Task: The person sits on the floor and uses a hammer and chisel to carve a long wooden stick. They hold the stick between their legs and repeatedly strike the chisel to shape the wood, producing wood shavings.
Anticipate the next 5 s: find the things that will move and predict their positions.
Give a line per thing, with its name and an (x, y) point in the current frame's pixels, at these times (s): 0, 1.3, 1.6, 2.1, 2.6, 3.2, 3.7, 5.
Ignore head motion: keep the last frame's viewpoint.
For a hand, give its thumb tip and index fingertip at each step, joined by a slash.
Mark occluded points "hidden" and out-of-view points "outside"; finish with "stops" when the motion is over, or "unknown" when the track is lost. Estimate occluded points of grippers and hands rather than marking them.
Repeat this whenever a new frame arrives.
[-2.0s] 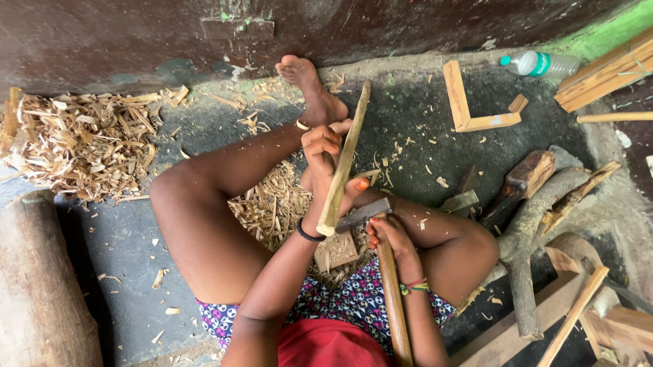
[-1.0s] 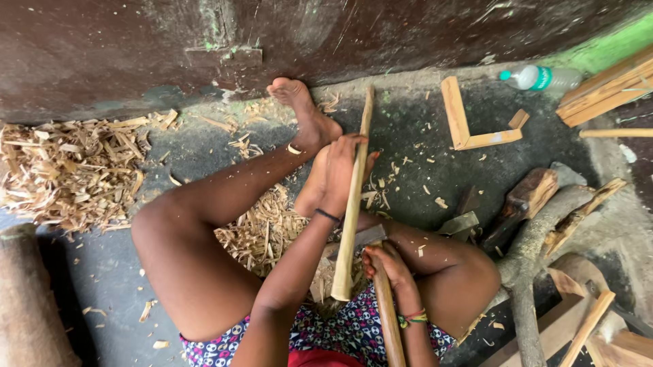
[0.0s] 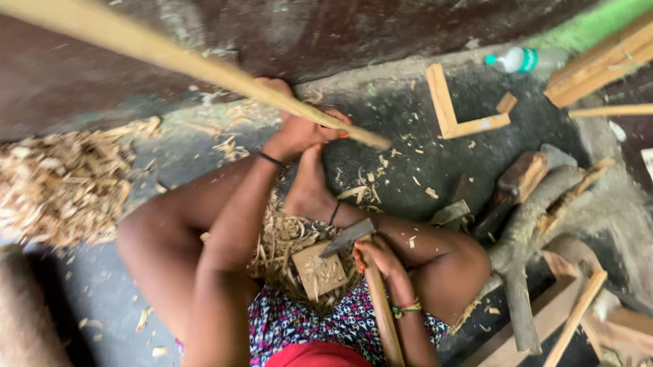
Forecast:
long pale wooden stick: (230, 77) (326, 184) (326, 186) (325, 192) (326, 186) (363, 160) (348, 143) (310, 129)
wooden-handled adze hammer: (375, 285) (375, 327) (376, 323) (380, 318) (372, 302) (410, 329) (411, 301) (374, 284)
left hand: (342, 135)/(345, 127) (329, 250)/(341, 248) (336, 248)/(344, 244) (330, 151)/(335, 142) (330, 151)/(334, 131) (383, 133)/(386, 139) (360, 139)/(362, 145) (320, 110)/(325, 118)
right hand: (354, 242)/(355, 255) (357, 302)/(361, 268) (358, 293)/(361, 263) (362, 290)/(370, 255) (353, 268)/(361, 236) (396, 296)/(405, 262) (394, 253)/(402, 206) (361, 234)/(367, 196)

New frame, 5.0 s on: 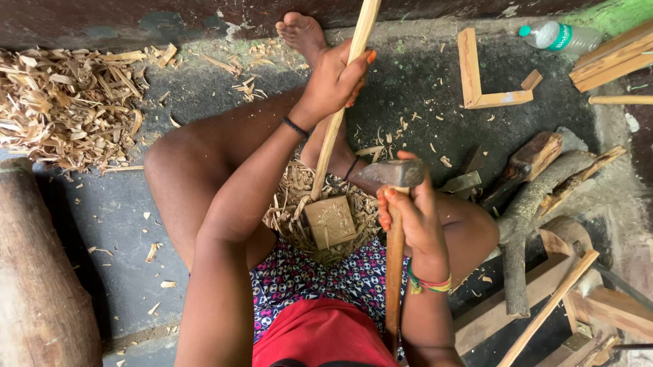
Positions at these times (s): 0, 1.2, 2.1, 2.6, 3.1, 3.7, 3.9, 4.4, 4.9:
wooden-handled adze hammer: (395, 240) (367, 218) (397, 213) (379, 211) (365, 218) (365, 215) (382, 211) (372, 217) (365, 215)
left hand: (366, 56)/(367, 67) (365, 78)/(367, 87) (366, 69)/(369, 74) (355, 67)/(359, 74) (361, 68)/(368, 75) (367, 72)/(372, 77) (365, 79)/(373, 84) (366, 73)/(372, 79) (367, 72)/(369, 79)
right hand: (389, 190)/(399, 154) (351, 168)/(357, 142) (402, 163)/(415, 128) (371, 155)/(379, 128) (351, 162)/(358, 137) (352, 159)/(359, 134) (376, 159)/(386, 128) (360, 161)/(366, 135) (346, 159)/(355, 129)

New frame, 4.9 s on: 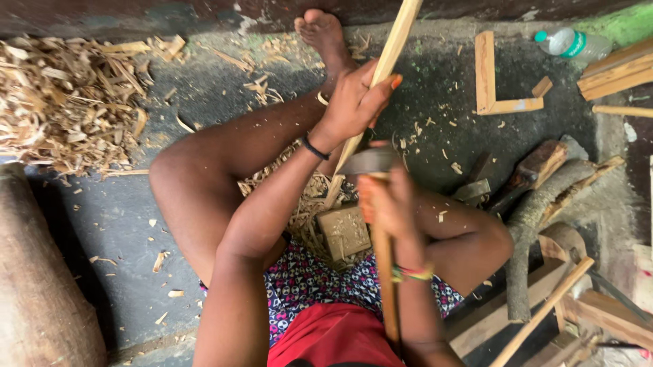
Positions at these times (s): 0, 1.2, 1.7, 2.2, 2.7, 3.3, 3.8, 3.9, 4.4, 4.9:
long pale wooden stick: (380, 77) (381, 78) (367, 80) (361, 82) (373, 83) (374, 81) (380, 85) (384, 85) (365, 80) (359, 80)
wooden-handled adze hammer: (381, 232) (404, 237) (419, 245) (388, 237) (375, 239) (364, 249) (407, 247) (374, 244) (415, 246) (411, 249)
left hand: (390, 78)/(390, 85) (389, 79)/(390, 87) (380, 71)/(380, 79) (372, 73)/(376, 77) (383, 81)/(385, 86) (384, 81)/(386, 88) (390, 84)/(395, 87) (397, 88)/(395, 92) (376, 78)/(378, 85) (369, 75)/(374, 80)
right hand: (361, 172)/(372, 139) (400, 185)/(410, 152) (419, 192)/(431, 155) (374, 184)/(382, 154) (359, 186)/(363, 160) (347, 198)/(352, 176) (401, 199)/(410, 165) (358, 188)/(364, 159) (416, 200)/(424, 163) (409, 200)/(417, 165)

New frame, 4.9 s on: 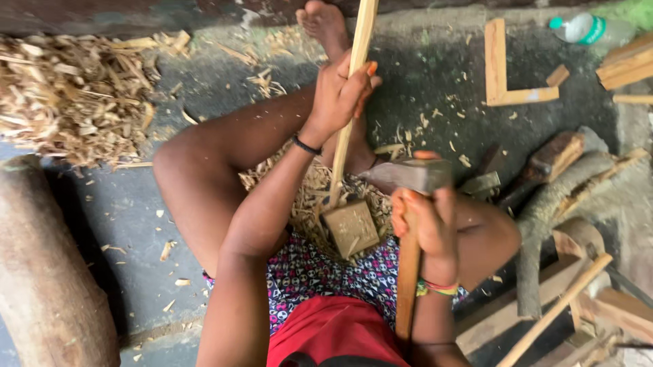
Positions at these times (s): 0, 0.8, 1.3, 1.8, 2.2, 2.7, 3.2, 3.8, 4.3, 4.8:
long pale wooden stick: (356, 71) (377, 74) (308, 75) (297, 88) (339, 107) (408, 113) (416, 113) (438, 120) (429, 122) (443, 112)
wooden-handled adze hammer: (410, 241) (391, 237) (410, 250) (379, 262) (381, 256) (435, 279) (426, 283) (423, 273) (402, 272) (399, 271)
left hand: (365, 65)/(372, 70) (381, 81)/(386, 86) (320, 59)/(323, 68) (292, 57)/(300, 73) (354, 71)/(363, 72) (434, 111)/(435, 114) (432, 119)/(435, 123) (436, 139)/(443, 140) (435, 145)/(434, 147) (436, 141)/(441, 143)
right hand: (408, 191)/(416, 156) (385, 192)/(389, 163) (405, 204)/(417, 170) (359, 219)/(363, 202) (363, 207)/(367, 195) (449, 233)/(465, 188) (430, 239)/(449, 198) (425, 226)/(439, 188) (394, 221)/(406, 188) (390, 219)/(399, 184)

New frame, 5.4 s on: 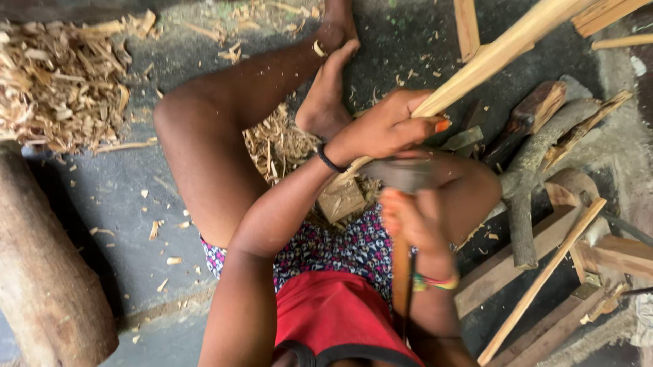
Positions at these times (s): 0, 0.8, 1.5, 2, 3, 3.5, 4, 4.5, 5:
long pale wooden stick: (454, 87) (411, 71) (391, 72) (390, 75) (375, 69) (369, 70) (377, 70) (353, 69) (361, 65)
wooden-handled adze hammer: (401, 241) (388, 232) (388, 229) (386, 234) (407, 231) (376, 230) (382, 235) (411, 241) (392, 227)
left hand: (441, 124)/(431, 126) (408, 101)/(414, 102) (393, 102)/(400, 95) (393, 104)/(386, 108) (386, 90)/(384, 93) (381, 81)/(379, 85) (390, 82)/(389, 88) (371, 65)/(370, 71) (377, 69)/(381, 73)
right hand: (386, 189)/(392, 172) (375, 187)/(382, 157) (374, 181)/(380, 153) (367, 185)/(372, 155) (400, 180)/(411, 147) (357, 188)/(362, 161) (361, 189)/(368, 157) (407, 197)/(419, 160) (380, 183)/(391, 150)

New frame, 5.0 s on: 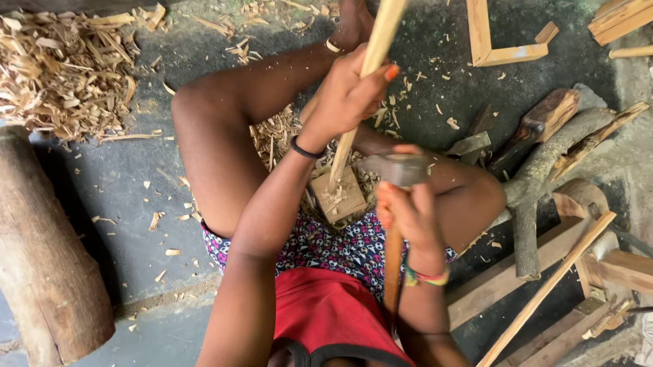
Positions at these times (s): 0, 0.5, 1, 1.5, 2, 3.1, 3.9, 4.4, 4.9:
long pale wooden stick: (369, 69) (385, 73) (387, 72) (388, 72) (383, 70) (388, 58) (379, 54) (382, 57) (373, 59)
wooden-handled adze hammer: (394, 232) (379, 229) (370, 237) (408, 240) (385, 233) (362, 234) (379, 221) (374, 232) (398, 234)
left hand: (386, 74)/(389, 78) (405, 75)/(403, 80) (401, 81)/(400, 84) (402, 79)/(405, 78) (405, 72)/(398, 66) (398, 65)/(399, 60) (396, 44)/(398, 39) (398, 56)/(398, 47) (392, 50)/(391, 49)
right hand: (383, 188)/(396, 155) (366, 179)/(373, 156) (351, 191)/(355, 170) (405, 193)/(418, 158) (375, 184)/(385, 156) (345, 190)/(349, 167) (366, 181)/(372, 155) (356, 184)/(362, 157) (394, 189)/(403, 154)

